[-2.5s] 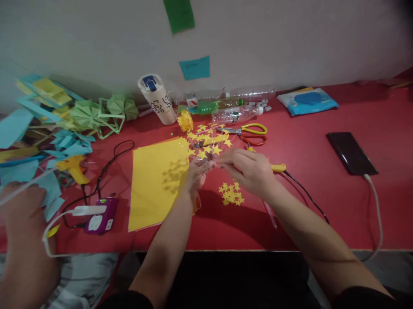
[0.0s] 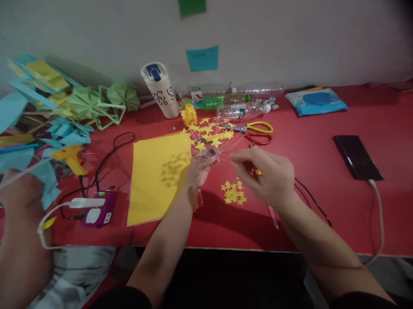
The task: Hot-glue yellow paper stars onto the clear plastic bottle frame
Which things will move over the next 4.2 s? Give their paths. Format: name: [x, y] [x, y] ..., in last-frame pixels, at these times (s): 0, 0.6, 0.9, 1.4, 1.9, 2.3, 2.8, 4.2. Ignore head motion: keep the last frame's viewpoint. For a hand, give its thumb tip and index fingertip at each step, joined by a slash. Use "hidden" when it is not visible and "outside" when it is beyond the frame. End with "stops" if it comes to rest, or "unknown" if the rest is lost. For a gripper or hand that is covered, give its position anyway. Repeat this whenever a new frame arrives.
right hand: [235, 160]/[224, 161] [219, 163]/[214, 163] [218, 164]/[218, 169] [221, 164]/[215, 161] [223, 163]/[218, 165] [228, 164]/[220, 163] [233, 162]/[227, 164] [222, 166]/[214, 168]

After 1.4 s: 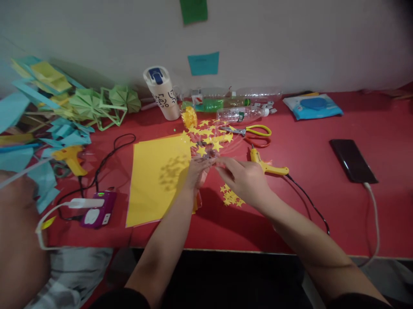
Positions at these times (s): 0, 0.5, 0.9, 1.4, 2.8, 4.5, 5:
right hand: [221, 165]/[215, 163] [222, 165]/[217, 167] [227, 165]/[220, 164] [233, 163]/[226, 166] [222, 167]/[214, 169] [223, 165]/[214, 169] [222, 167]/[211, 170]

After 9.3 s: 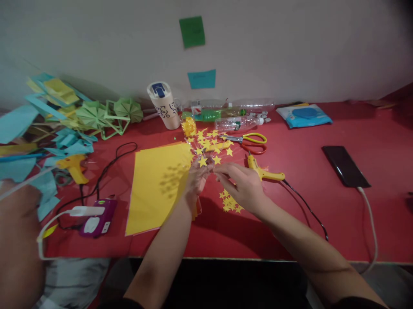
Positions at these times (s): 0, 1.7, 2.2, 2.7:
right hand: [220, 173]/[209, 174] [219, 176]/[208, 174] [230, 176]/[221, 178] [217, 176]/[212, 177]

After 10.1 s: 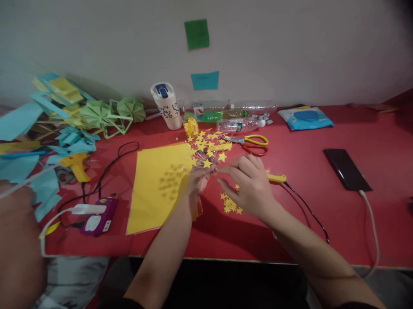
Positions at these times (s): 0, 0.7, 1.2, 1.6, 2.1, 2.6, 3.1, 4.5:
right hand: [221, 176]/[218, 174] [224, 176]/[212, 178] [220, 174]/[214, 172] [220, 174]/[214, 174] [224, 175]/[217, 180] [223, 176]/[213, 175] [231, 176]/[220, 175] [219, 173]/[215, 173]

